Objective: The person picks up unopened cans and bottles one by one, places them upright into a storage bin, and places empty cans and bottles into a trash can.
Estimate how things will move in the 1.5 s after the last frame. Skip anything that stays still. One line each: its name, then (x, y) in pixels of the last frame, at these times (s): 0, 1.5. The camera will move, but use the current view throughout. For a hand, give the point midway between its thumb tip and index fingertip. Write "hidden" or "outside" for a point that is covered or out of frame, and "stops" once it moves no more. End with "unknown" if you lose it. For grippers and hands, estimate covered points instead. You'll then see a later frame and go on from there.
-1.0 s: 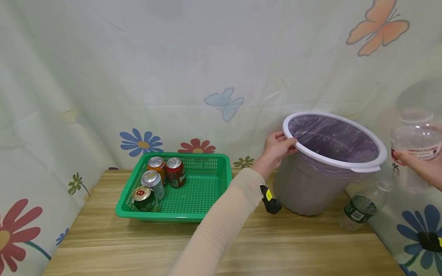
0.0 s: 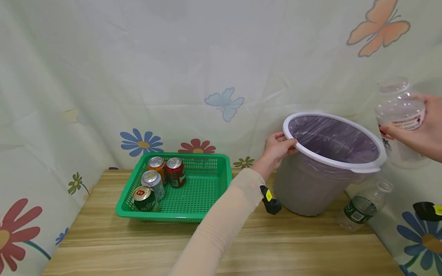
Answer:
clear plastic bottle with red and white label: (402, 123) (358, 106)
right hand: (387, 114) (351, 99)

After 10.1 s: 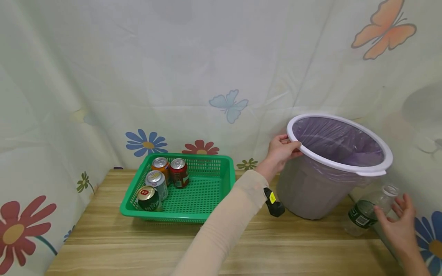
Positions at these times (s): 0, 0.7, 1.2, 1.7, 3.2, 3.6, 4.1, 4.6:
clear plastic bottle with green label: (367, 212) (368, 212) (368, 211) (369, 212) (380, 208) (387, 205) (394, 201) (402, 199)
right hand: (390, 199) (381, 198) (377, 197) (378, 198) (382, 192) (388, 189) (395, 185) (402, 181)

